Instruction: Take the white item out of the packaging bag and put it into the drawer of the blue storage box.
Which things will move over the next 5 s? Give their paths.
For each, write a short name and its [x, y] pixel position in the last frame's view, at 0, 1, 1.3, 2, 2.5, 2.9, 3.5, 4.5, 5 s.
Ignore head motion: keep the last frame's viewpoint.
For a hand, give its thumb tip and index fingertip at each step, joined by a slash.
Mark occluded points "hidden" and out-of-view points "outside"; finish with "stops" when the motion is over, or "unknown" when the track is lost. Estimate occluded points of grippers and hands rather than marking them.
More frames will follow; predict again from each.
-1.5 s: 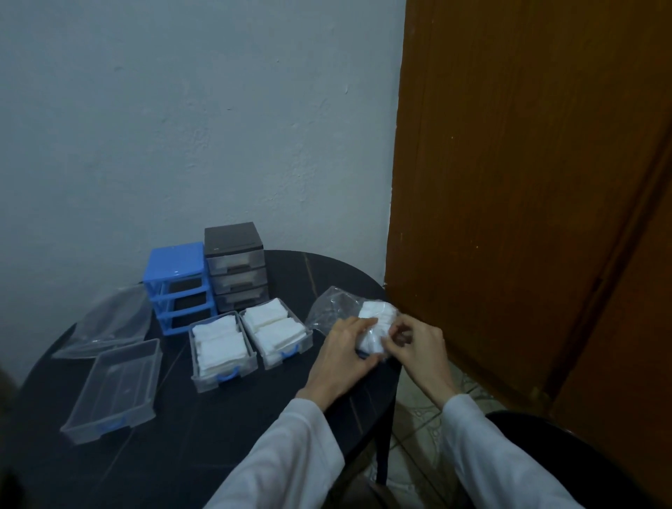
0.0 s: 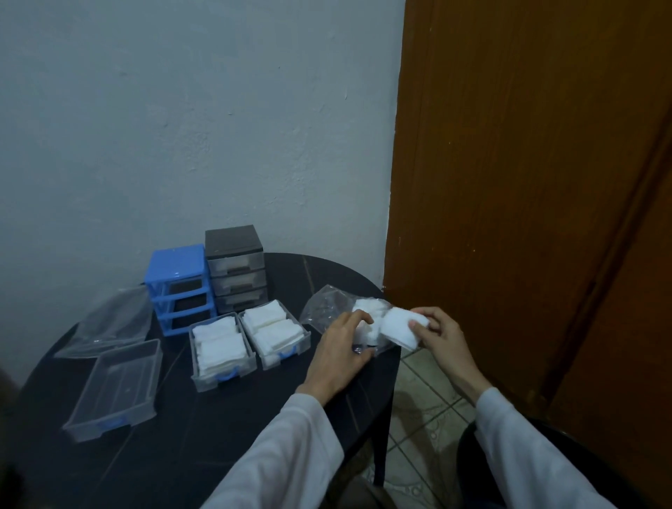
clear plastic drawer with blue handle: [117, 390] [125, 387] [118, 395] [126, 425] [121, 426] stops
clear plastic packaging bag: [342, 315] [357, 320] [357, 320] [357, 320] [357, 320] [357, 320] [344, 314] [345, 313] [340, 312]
white gauze pad: [402, 327] [201, 345] [165, 366] [112, 450] [120, 442] stops
white gauze pad: hidden hidden hidden hidden hidden hidden hidden [376, 322] [390, 322]
left hand: [377, 347]/[373, 319] [101, 365]/[99, 343] [81, 388]/[87, 361] [75, 437]/[74, 401] [74, 409]/[48, 383] [252, 338]/[257, 304] [378, 328]/[378, 310] [372, 333]/[371, 304] [374, 330]/[374, 303]
right hand: [409, 320]/[408, 311] [207, 337]/[197, 322] [173, 353]/[156, 334] [106, 433]/[93, 426] [141, 391]/[129, 393] [300, 333]/[289, 331] [389, 336]/[383, 324] [374, 334]/[381, 318] [399, 318]/[398, 309]

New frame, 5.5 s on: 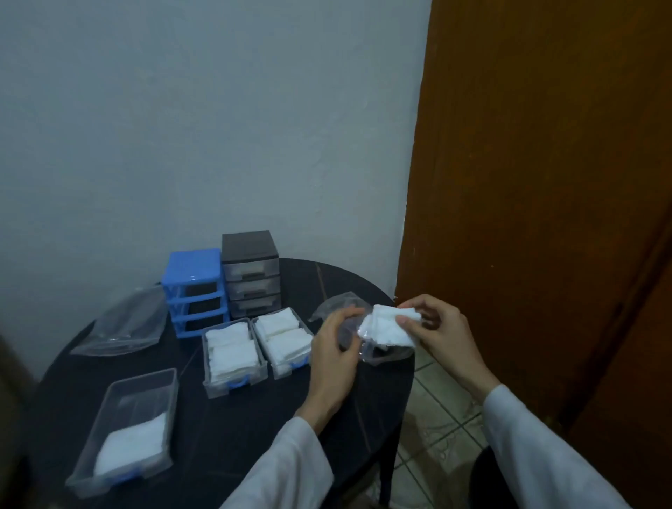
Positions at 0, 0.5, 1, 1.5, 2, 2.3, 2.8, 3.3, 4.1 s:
clear plastic drawer with blue handle: [128, 431] [128, 431] [147, 429] [152, 425] [150, 424] [134, 428] stops
white gauze pad: [392, 325] [231, 352] [137, 377] [140, 406] [130, 410] [134, 408] [142, 405] stops
left hand: [361, 331]/[368, 308] [136, 356]/[151, 334] [112, 390]/[130, 362] [105, 396]/[118, 365] [106, 388]/[116, 358] [147, 349]/[162, 315] [375, 335]/[376, 316] [390, 326]/[385, 316] [384, 334]/[388, 307]
right hand: [397, 316]/[396, 309] [230, 344]/[222, 334] [135, 372]/[131, 367] [142, 389]/[133, 389] [132, 390]/[123, 386] [225, 339]/[208, 339] [390, 335]/[381, 333] [394, 337]/[394, 324] [392, 339]/[403, 327]

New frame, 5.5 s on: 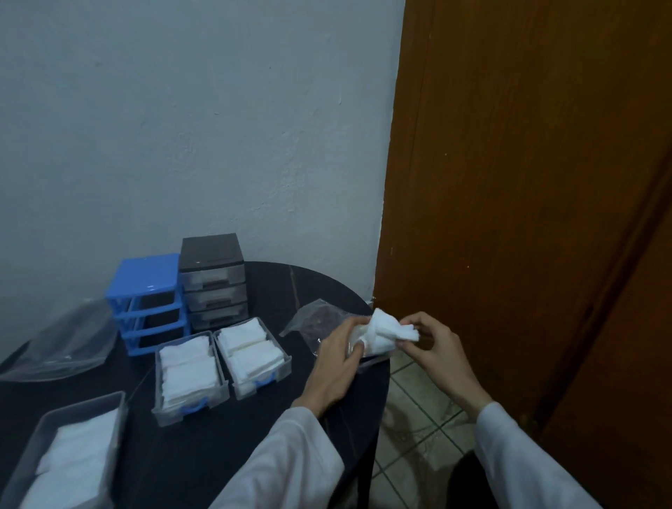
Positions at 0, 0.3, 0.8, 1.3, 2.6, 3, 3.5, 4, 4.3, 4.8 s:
clear plastic packaging bag: [331, 329] [354, 331] stops
white gauze pad: [395, 331] [384, 319] [271, 310] [144, 336] [107, 411] [107, 430] [123, 408] [116, 418] [97, 427] [89, 416]
white gauze pad: [382, 330] [369, 322] [254, 315] [109, 348] outside [39, 408] [59, 473] [75, 480] [73, 464] [73, 464]
left hand: [365, 339]/[377, 321] [347, 308]/[364, 307] [258, 323]/[255, 302] [111, 362]/[105, 342] outside [15, 397]/[24, 382] [56, 446]/[63, 434] [78, 461]/[82, 443] [45, 436]/[57, 417] [115, 423]/[111, 382]
right hand: [396, 339]/[395, 327] [386, 328]/[380, 316] [269, 319]/[281, 299] [115, 355]/[122, 343] [84, 394]/[71, 395] [76, 416]/[76, 408] [90, 428]/[84, 419] [92, 428]/[82, 422] [94, 403]/[80, 408] [236, 345]/[220, 345]

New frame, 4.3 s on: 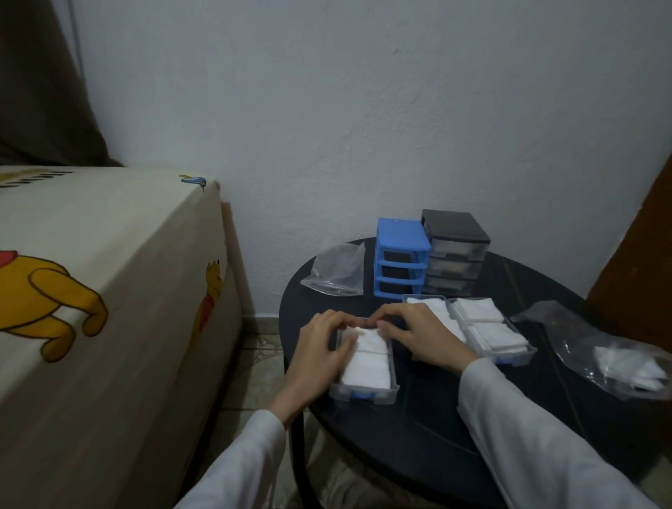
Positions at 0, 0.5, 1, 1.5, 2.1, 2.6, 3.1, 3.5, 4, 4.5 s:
clear plastic packaging bag: [595, 349] [595, 349] [579, 345] [561, 332] [567, 336] [610, 350] stops
white gauze pads: [629, 368] [629, 368] [629, 368] [631, 368] [619, 364] outside [612, 256] [562, 262] [545, 268] [507, 271]
left hand: [359, 332]/[366, 322] [392, 343]/[383, 311] [469, 320]/[474, 295] [667, 387]/[652, 347] [616, 367]/[622, 343] [639, 334]/[647, 322] [655, 281]/[629, 267] [592, 278]/[574, 267] [573, 273]/[569, 269] [502, 268]/[508, 265]
right hand: [377, 322]/[366, 322] [496, 318]/[479, 313] outside/[661, 358] [646, 380]/[637, 355] [640, 368]/[624, 347] outside [636, 273]/[622, 260] [574, 270]/[571, 260] [550, 274]/[550, 271] [521, 272]/[514, 271]

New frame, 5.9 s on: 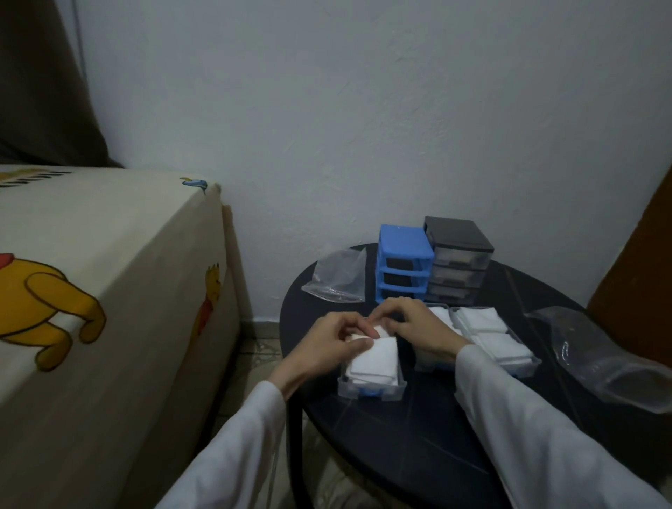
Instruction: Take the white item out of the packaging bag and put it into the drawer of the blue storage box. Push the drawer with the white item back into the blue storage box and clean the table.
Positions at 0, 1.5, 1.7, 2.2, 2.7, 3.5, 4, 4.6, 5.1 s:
clear plastic drawer with blue handle: [373, 367] [367, 343] [386, 320] [414, 289] [423, 285] [417, 279] [408, 272] [412, 269] [420, 271]
white gauze pads: [375, 355] [367, 337] [385, 313] [413, 283] [422, 279] [414, 275] [404, 271] hidden hidden
left hand: [373, 340]/[379, 337] [337, 318]/[335, 297] [355, 292]/[349, 272] [379, 243]/[391, 233] [409, 251]/[411, 240] [403, 248]/[410, 240] [403, 250]/[410, 242] [404, 252]/[412, 245] [403, 255]/[411, 249]
right hand: [382, 320]/[366, 322] [380, 335]/[379, 304] [409, 297]/[401, 282] [431, 276]/[420, 268] [437, 266]/[430, 256] [415, 286]/[404, 260] [422, 284]/[418, 278] [423, 276]/[428, 268] [401, 341]/[413, 308]

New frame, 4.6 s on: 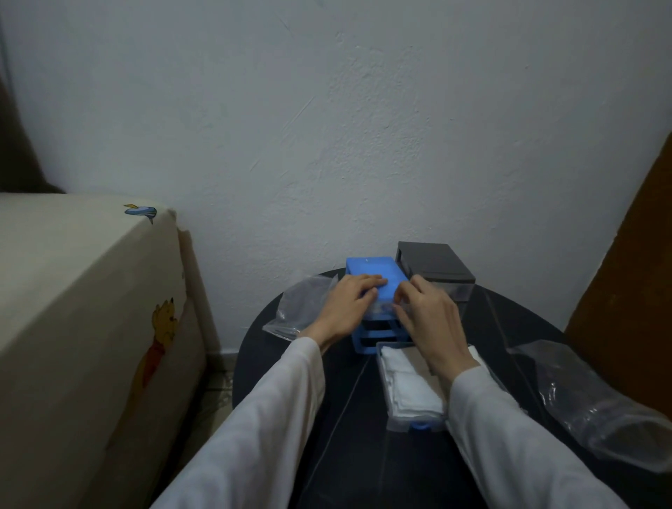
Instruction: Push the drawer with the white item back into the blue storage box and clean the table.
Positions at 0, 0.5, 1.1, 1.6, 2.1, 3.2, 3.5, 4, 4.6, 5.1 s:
clear plastic drawer with blue handle: [412, 387] [398, 389] [384, 393] [409, 366] [399, 354] [387, 340] [381, 335] [381, 330] [390, 331] [390, 331]
clear plastic drawer with blue handle: [480, 367] [480, 367] [480, 367] [480, 367] [480, 367] [480, 367] [480, 367] [480, 367] [477, 390] [416, 384]
right hand: [396, 314]/[401, 307] [372, 394]/[386, 350] [368, 410]/[371, 358] [391, 379]/[400, 334] [381, 358]/[391, 319] [410, 384]/[390, 343] [396, 357]/[391, 343] [398, 343]/[403, 329] [446, 396]/[465, 350] [396, 386]/[398, 345]

